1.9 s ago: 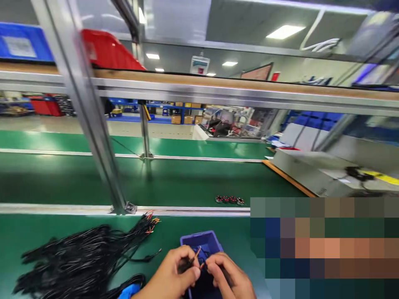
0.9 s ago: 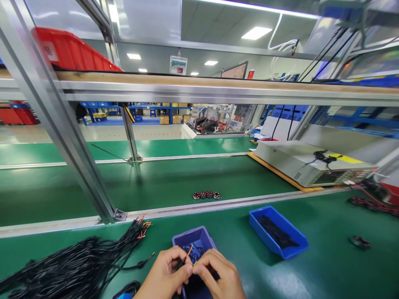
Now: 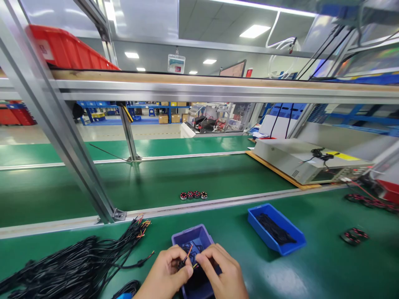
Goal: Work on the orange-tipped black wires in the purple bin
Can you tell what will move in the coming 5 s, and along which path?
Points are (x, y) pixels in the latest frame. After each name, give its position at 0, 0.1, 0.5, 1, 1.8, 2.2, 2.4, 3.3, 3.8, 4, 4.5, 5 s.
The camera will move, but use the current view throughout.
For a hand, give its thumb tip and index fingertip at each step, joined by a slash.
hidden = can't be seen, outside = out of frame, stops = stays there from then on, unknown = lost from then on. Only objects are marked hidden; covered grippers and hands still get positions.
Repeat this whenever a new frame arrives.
left hand: (195, 263)/(188, 270) (194, 262)/(188, 270) (194, 261)/(188, 269) (195, 263)/(188, 270) (196, 264)/(190, 270) (197, 266)/(191, 272) (197, 264)/(190, 270) (196, 265)/(185, 262) (189, 249)/(186, 256) (186, 244)/(187, 259) (192, 254)/(189, 263) (192, 257)/(186, 266)
right hand: (200, 250)/(203, 268) (199, 251)/(203, 269) (200, 251)/(205, 269) (200, 253)/(200, 268) (203, 248)/(199, 254) (197, 254)/(195, 259) (199, 254)/(192, 262) (193, 272)/(189, 273) (196, 278)/(195, 292) (195, 268)/(192, 268) (195, 249)/(188, 259) (198, 253)/(195, 251)

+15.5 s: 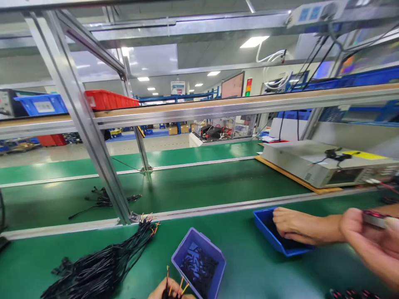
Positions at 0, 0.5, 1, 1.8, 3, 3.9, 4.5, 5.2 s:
bunch of orange-tipped black wires: hidden (168, 261) (178, 245) (184, 246) (182, 249) stops
purple plastic bin: (199, 263) (197, 257) (204, 257) (200, 250) stops

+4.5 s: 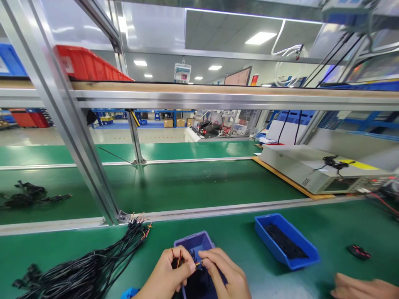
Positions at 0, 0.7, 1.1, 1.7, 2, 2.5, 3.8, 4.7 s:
bunch of orange-tipped black wires: (179, 264) (179, 265) (179, 265) (179, 265) (178, 266) (178, 265) (178, 286) (182, 270)
left hand: (197, 257)/(191, 268) (198, 258)/(192, 270) (197, 258)/(191, 270) (197, 258)/(192, 269) (198, 260)/(192, 271) (196, 259)/(189, 266) (189, 279)/(187, 284) (195, 263)/(188, 268)
right hand: (207, 257)/(197, 256) (206, 257)/(197, 255) (206, 258)/(197, 255) (207, 257)/(199, 256) (207, 255)/(197, 258) (202, 265)/(189, 259) unknown

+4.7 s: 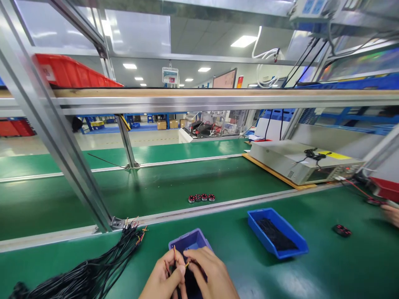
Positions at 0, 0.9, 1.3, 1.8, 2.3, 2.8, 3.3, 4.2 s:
right hand: (196, 260)/(183, 260) (193, 252)/(189, 259) (185, 266)/(184, 274) (195, 251)/(191, 258) (197, 254)/(190, 258) (192, 257)/(186, 264) (192, 253)/(188, 262) (194, 259)/(183, 262)

